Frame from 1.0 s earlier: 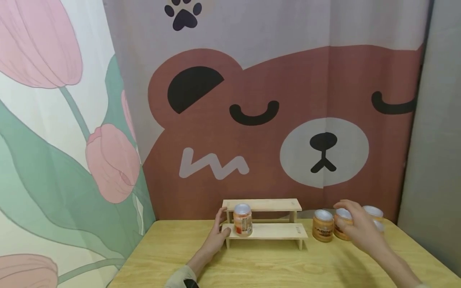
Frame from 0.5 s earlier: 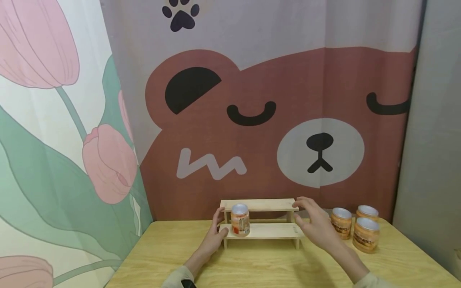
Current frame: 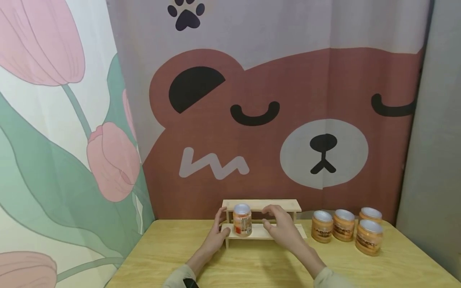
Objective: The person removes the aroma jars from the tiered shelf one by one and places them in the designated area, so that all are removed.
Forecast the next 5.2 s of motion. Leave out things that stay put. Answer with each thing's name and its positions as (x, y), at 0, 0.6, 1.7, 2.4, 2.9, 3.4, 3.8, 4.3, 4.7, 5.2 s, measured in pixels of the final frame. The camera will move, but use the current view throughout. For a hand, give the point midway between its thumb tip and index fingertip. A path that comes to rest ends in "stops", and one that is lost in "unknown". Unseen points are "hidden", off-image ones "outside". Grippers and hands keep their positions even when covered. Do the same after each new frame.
orange aroma jar: (242, 221) (242, 221) (248, 220) (253, 222) (254, 222) (256, 222) (260, 219) (266, 220) (282, 224) (307, 229)
right hand: (264, 217) (250, 218) (250, 223) (252, 222) (254, 224) (254, 223) (258, 219) (264, 219) (281, 222) (304, 228)

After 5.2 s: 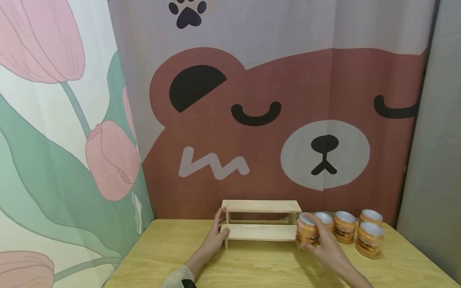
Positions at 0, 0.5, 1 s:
orange aroma jar: (308, 230) (331, 232) (341, 234)
right hand: (305, 230) (328, 231) (339, 233)

